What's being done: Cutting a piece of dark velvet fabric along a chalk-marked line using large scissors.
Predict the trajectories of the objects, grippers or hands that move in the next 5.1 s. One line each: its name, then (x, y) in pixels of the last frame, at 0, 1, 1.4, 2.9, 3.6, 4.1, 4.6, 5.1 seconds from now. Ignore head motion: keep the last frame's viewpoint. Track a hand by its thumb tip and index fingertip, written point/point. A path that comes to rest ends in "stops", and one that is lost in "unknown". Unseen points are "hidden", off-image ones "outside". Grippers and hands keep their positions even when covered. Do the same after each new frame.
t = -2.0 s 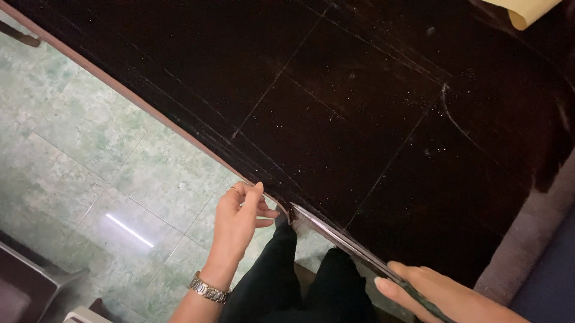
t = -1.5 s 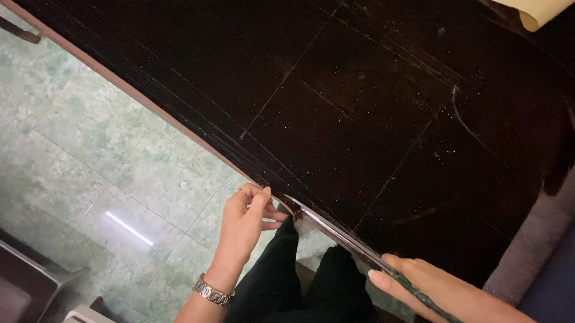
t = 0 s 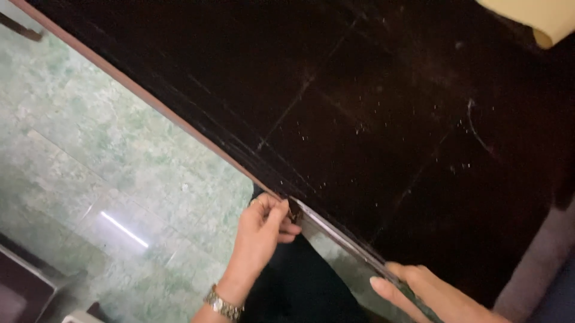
large green-handled scissors: (368, 258) (368, 255) (369, 258) (348, 242) (343, 238) (336, 233) (329, 224) (330, 223)
narrow strip of dark velvet: (292, 209) (282, 200) (282, 204) (263, 188) (256, 183) (252, 178) (237, 168) (248, 179)
left hand: (284, 202)/(283, 216) (259, 177)/(256, 198) (261, 178)/(259, 198) (244, 167)/(242, 188) (242, 169)/(241, 188) (242, 169)/(238, 189) (227, 149)/(224, 173) (258, 188)/(261, 190)
right hand: (388, 300)/(377, 262) (366, 275)/(383, 288) (366, 274)/(384, 295) (341, 256)/(366, 277) (336, 250)/(362, 273) (327, 243)/(351, 261) (323, 235)/(343, 256) (320, 233)/(341, 253)

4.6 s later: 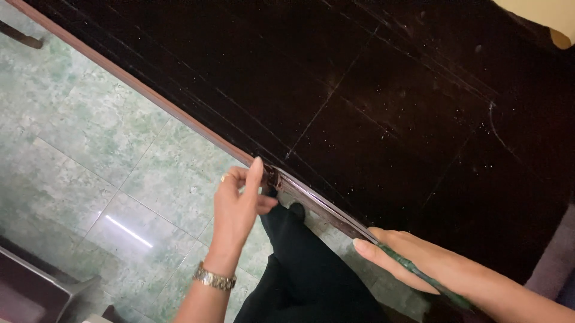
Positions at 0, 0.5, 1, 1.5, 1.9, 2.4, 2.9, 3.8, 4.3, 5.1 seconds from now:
large green-handled scissors: (361, 231) (361, 230) (360, 229) (357, 224) (357, 220) (359, 223) (358, 225) (344, 216) (341, 213) (326, 203)
narrow strip of dark velvet: (270, 179) (273, 187) (272, 185) (271, 189) stops
left hand: (261, 162)/(257, 184) (283, 196)/(286, 197) (266, 193)/(264, 153) (263, 200)/(258, 165) (261, 201)/(258, 167) (261, 202)/(257, 168) (260, 207)/(255, 172) (265, 207)/(261, 174) (269, 210)/(265, 177) (276, 213)/(272, 183)
right hand: (357, 243)/(377, 263) (353, 240)/(373, 259) (355, 240)/(375, 259) (349, 235)/(369, 255) (352, 229)/(373, 249) (348, 230)/(370, 250) (347, 233)/(365, 254) (333, 223)/(359, 240) (331, 219)/(350, 242) (312, 208)/(321, 233)

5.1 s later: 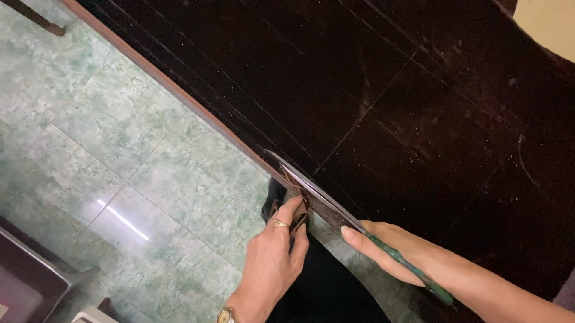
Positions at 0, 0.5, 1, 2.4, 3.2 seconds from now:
large green-handled scissors: (356, 225) (351, 220) (345, 213) (332, 207) (327, 212)
narrow strip of dark velvet: (302, 208) (301, 208) (259, 182) (250, 157) (252, 167)
left hand: (303, 230)/(301, 198) (306, 228)/(300, 197) (239, 148)/(240, 156) (241, 134)/(226, 161) (242, 139)/(231, 167)
right hand: (343, 229)/(348, 255) (335, 225)/(366, 244) (335, 219)/(348, 246) (325, 218)/(337, 238) (320, 223)/(335, 246)

